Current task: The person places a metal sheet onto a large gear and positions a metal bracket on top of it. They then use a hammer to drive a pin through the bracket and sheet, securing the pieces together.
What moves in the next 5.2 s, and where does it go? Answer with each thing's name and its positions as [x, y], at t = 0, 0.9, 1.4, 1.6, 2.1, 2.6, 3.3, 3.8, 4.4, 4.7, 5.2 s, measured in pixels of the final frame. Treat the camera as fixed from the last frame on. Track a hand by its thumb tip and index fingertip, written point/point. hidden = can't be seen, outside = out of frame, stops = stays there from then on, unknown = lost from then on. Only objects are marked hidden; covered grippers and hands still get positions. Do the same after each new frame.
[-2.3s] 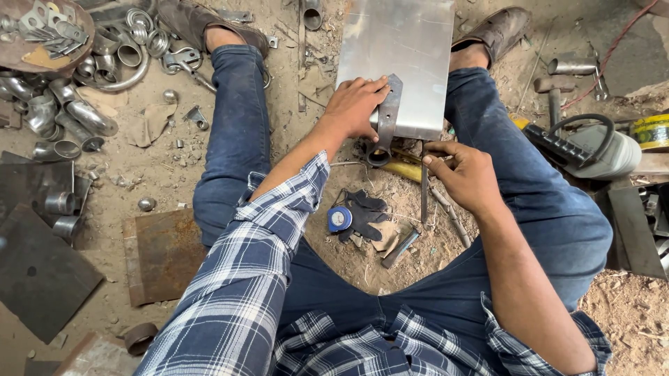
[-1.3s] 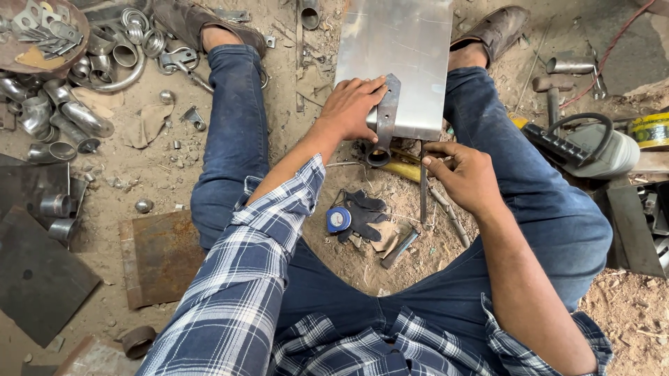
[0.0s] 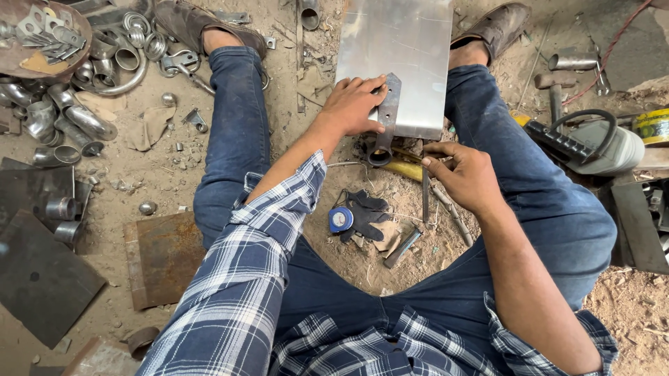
left hand: [380, 137]/[386, 89] [382, 138]/[381, 95] [382, 138]/[381, 101] [378, 146]/[385, 101] [375, 146]/[385, 97] [397, 115]/[383, 107] [389, 119]/[388, 77] [391, 123]/[393, 87] [393, 122]/[392, 81] [394, 123]/[394, 83] [392, 125]/[392, 89]

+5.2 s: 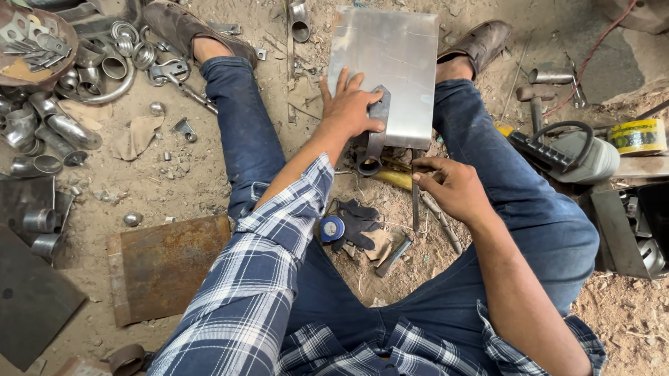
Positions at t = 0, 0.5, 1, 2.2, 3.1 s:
left hand: [381, 135]/[380, 100] [382, 136]/[381, 95] [381, 134]/[378, 107] [379, 154]/[376, 103] [377, 161]/[371, 112]
right hand: [415, 177]/[416, 164] [414, 179]/[416, 164] [406, 163]/[417, 129] [390, 158]/[393, 128] [371, 173]/[371, 155]

